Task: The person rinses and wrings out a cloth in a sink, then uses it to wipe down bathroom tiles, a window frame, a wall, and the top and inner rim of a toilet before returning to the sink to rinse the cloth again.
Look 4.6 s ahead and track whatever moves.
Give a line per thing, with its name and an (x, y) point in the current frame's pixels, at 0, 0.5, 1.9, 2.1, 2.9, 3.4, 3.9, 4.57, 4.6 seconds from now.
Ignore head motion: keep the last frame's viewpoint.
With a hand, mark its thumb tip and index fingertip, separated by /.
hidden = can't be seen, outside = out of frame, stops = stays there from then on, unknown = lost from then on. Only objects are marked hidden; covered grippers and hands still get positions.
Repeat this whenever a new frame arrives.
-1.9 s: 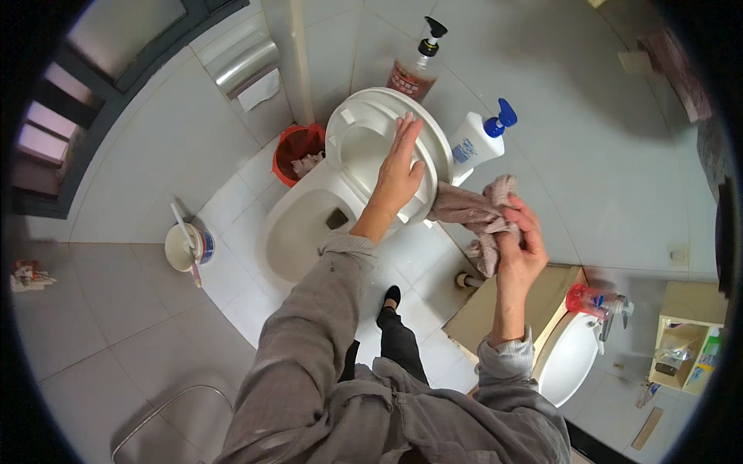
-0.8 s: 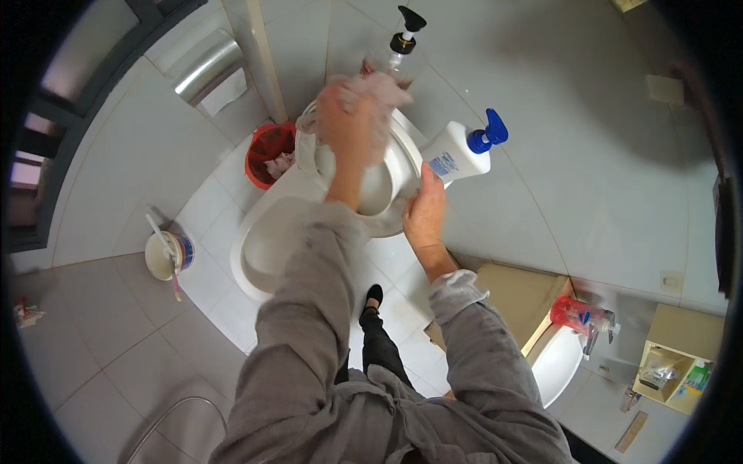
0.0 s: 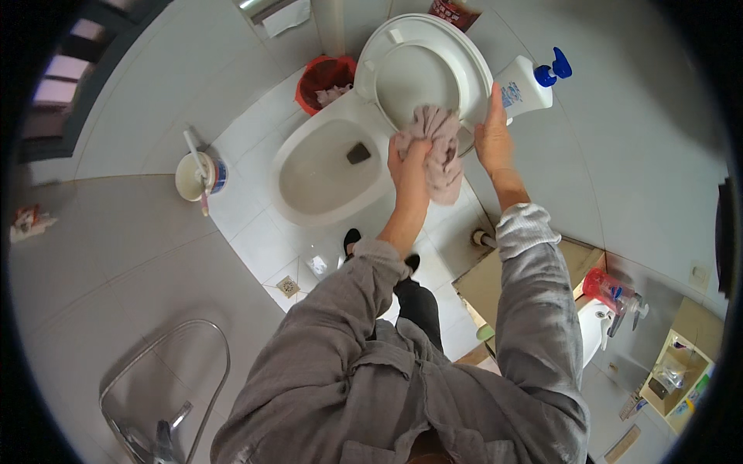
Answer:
pinkish-gray cloth: (438, 148) (539, 313) (552, 336) (542, 335) (558, 319) (576, 322) (567, 338) (571, 332) (571, 331)
left hand: (426, 144)/(418, 132) (538, 302)/(541, 288) (541, 338)/(544, 333) (555, 319)/(553, 315) (552, 306)/(554, 298) (574, 322)/(574, 313) (595, 340)/(593, 334) (599, 347)/(596, 346) (600, 348)/(597, 346)
right hand: (476, 123)/(491, 94) (560, 309)/(557, 301) (589, 292)/(585, 287) (554, 300)/(551, 293) (578, 301)/(576, 298) (589, 320)/(587, 320) (548, 318)/(568, 303) (543, 311)/(556, 300) (544, 310)/(555, 300)

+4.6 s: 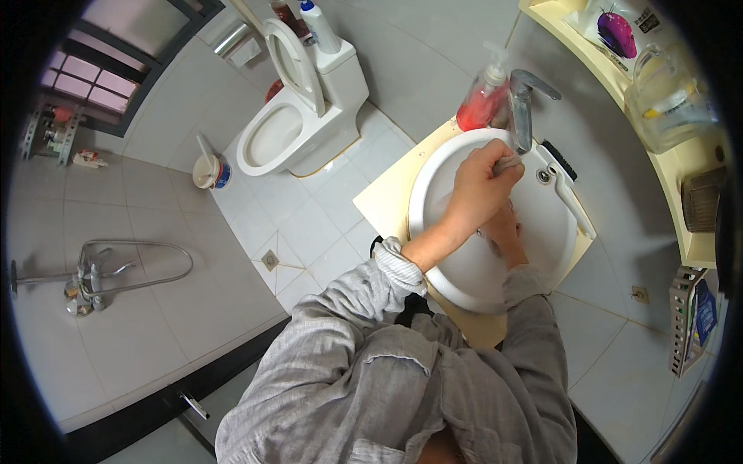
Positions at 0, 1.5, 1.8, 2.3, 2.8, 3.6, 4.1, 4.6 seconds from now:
pinkish-gray cloth: (499, 203) (497, 211) (508, 209) (500, 210) (494, 204) (507, 197) (497, 216) (473, 251)
left hand: (512, 168)/(506, 167) (475, 177)/(490, 193) (492, 196)/(502, 192) (503, 216)/(492, 199) (492, 185)/(496, 192) (496, 193)/(500, 179) (485, 266)/(498, 261) (467, 289)/(472, 284)
right hand: (478, 208)/(489, 192) (508, 225)/(510, 202) (536, 206)/(527, 196) (503, 178)/(502, 176) (516, 185)/(511, 174) (522, 194)/(509, 184) (486, 200)/(482, 208) (459, 241)/(467, 244)

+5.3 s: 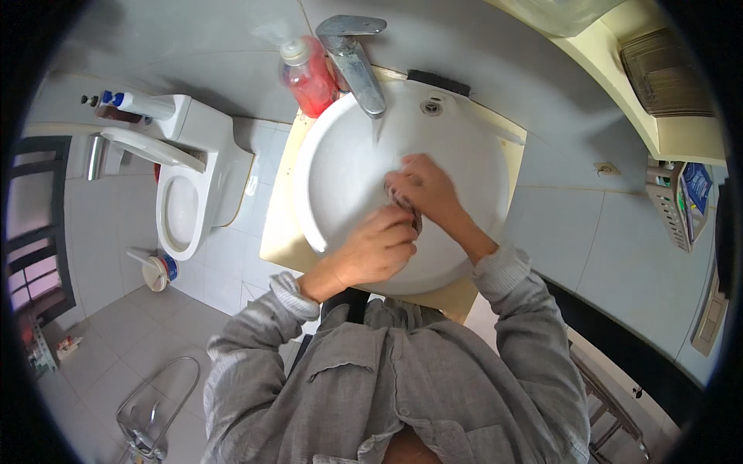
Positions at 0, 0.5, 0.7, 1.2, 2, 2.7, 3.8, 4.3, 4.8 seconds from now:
pinkish-gray cloth: (405, 206) (384, 217) (377, 200) stops
white scrub brush with black bristles: (462, 104) (477, 112) (483, 139) (166, 235) (165, 197) (163, 214) (163, 219) (383, 179) (400, 155)
left hand: (400, 250)/(405, 249) (385, 227)/(376, 212) (353, 220)/(337, 199) (188, 286)/(187, 282) (175, 288)/(180, 287) (175, 290)/(179, 289) (195, 276)/(197, 269) (254, 257)/(255, 250) (330, 237)/(332, 230)
right hand: (397, 178)/(408, 176) (502, 145)/(511, 133) (494, 185)/(508, 170) (187, 240)/(195, 226) (176, 198)/(176, 199) (175, 222)/(177, 220) (200, 244)/(205, 212) (392, 203)/(400, 185) (412, 183)/(410, 165)

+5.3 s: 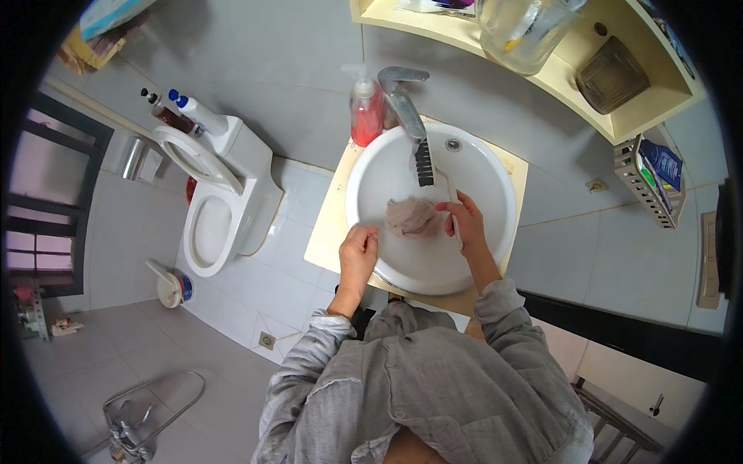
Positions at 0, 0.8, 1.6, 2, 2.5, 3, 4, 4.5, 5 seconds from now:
pinkish-gray cloth: (413, 217) (413, 217) (419, 221) (409, 193) (405, 214) (418, 192) (407, 199) (410, 199) (431, 192)
white scrub brush with black bristles: (437, 176) (432, 168) (440, 118) (460, 117) stops
left hand: (370, 236)/(373, 233) (380, 217)/(380, 215) (410, 223)/(406, 206) (400, 174)/(398, 164) (381, 205)/(374, 194) (377, 159)/(384, 156) (386, 164)/(390, 164) (386, 201)/(387, 214) (399, 184)/(411, 179)
right hand: (448, 204)/(447, 191) (445, 196)/(447, 180) (457, 136)/(447, 116) (413, 167)/(417, 159) (397, 208)/(397, 201) (449, 208)/(446, 189) (416, 199)/(418, 193) (417, 220)/(422, 198) (464, 175)/(454, 173)

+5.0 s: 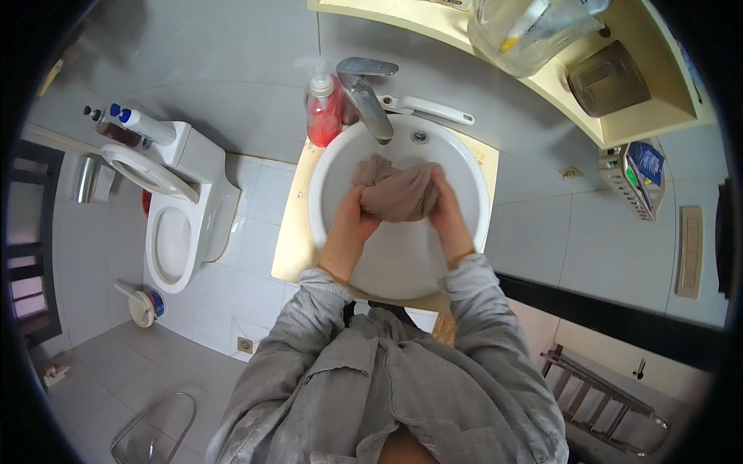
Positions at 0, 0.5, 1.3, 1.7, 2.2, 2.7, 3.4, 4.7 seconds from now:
pinkish-gray cloth: (396, 190) (380, 183) (404, 214) (400, 231) (389, 242) (415, 242) (451, 260) (199, 182)
left hand: (361, 184)/(373, 177) (353, 171)/(380, 173) (403, 210)/(409, 198) (418, 274)/(427, 263) (407, 271)/(409, 262) (408, 244)/(417, 233) (430, 228)/(428, 230) (173, 168)/(171, 156)
right hand: (430, 170)/(419, 166) (390, 158)/(383, 146) (404, 173)/(385, 182) (373, 214)/(380, 229) (370, 235)/(376, 236) (373, 94)/(374, 84) (482, 255)/(486, 240) (203, 128)/(192, 113)

